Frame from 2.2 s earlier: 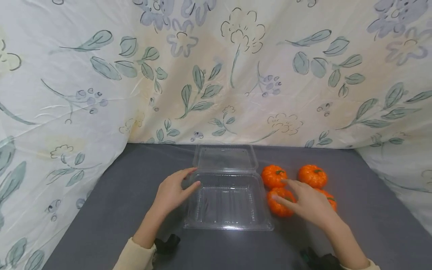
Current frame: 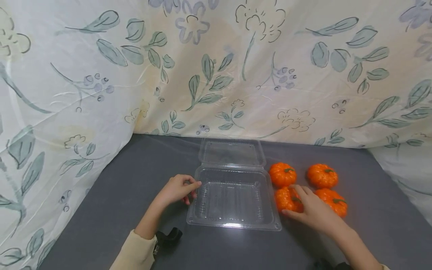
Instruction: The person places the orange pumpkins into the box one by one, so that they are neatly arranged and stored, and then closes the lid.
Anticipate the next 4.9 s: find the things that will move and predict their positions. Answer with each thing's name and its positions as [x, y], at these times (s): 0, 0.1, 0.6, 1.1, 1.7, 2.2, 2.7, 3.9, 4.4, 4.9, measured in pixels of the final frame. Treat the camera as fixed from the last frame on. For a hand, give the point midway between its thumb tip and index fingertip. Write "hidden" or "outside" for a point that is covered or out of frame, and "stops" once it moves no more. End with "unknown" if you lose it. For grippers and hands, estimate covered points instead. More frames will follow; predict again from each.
small orange pumpkin: [290, 201] [290, 202] [295, 207] [302, 210] [298, 203] [268, 189] [242, 178] [217, 184] [214, 186] [215, 188]
right hand: [287, 200] [287, 201] [290, 207] [296, 208] [292, 202] [265, 189] [239, 179] [213, 185] [212, 187] [212, 193]

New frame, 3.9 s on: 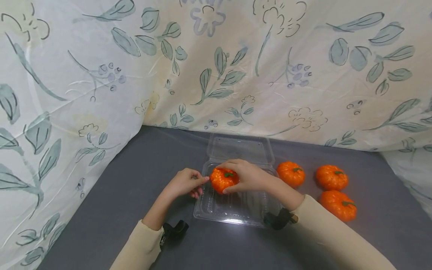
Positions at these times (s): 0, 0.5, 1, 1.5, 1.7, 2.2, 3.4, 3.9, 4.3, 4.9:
right hand: [221, 181] [219, 184] [219, 190] [225, 182] [235, 186] [246, 191] [289, 195] [318, 198] [329, 200] [337, 202]

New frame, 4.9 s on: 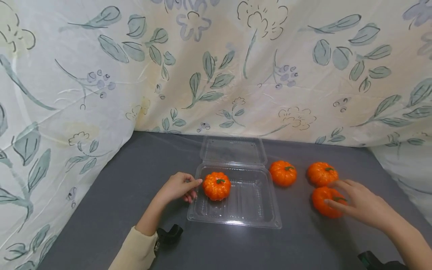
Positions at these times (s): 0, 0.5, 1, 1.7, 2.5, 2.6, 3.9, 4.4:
small orange pumpkin: [329, 202] [329, 202] [329, 202] [329, 198] [329, 197] [329, 197] [323, 205] [315, 205]
right hand: [328, 198] [329, 200] [328, 202] [328, 198] [328, 196] [328, 196] [321, 204] [311, 202]

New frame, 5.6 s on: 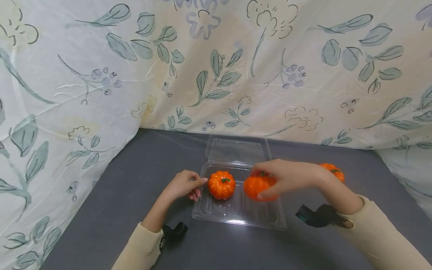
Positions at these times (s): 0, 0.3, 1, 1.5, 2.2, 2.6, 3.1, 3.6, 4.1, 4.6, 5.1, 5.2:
small orange pumpkin: [262, 187] [246, 190] [228, 198] [225, 201] [221, 204] [219, 203] stops
right hand: [257, 190] [241, 192] [224, 197] [220, 198] [217, 201] [216, 199] [215, 199] [214, 202] [214, 201] [218, 195] [231, 196] [234, 199]

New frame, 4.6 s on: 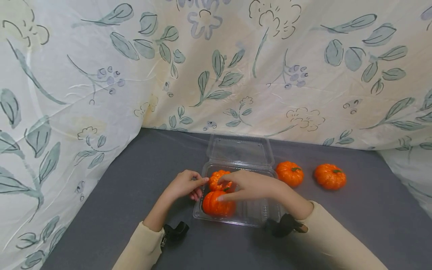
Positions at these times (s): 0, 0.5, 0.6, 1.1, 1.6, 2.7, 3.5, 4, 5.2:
right hand: [219, 194] [232, 195] [235, 197] [242, 199] [256, 199] [296, 199] [316, 197] [327, 187] [334, 183]

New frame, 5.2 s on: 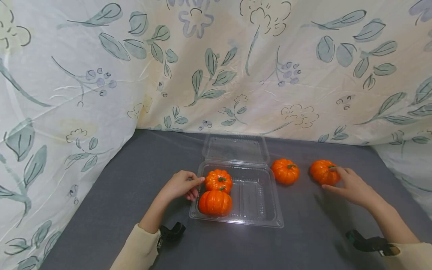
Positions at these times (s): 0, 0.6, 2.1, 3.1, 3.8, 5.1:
small orange pumpkin: [325, 173] [325, 172] [322, 167] [328, 183] [331, 185] [283, 169]
right hand: [328, 179] [329, 172] [323, 168] [324, 181] [326, 182] [280, 172]

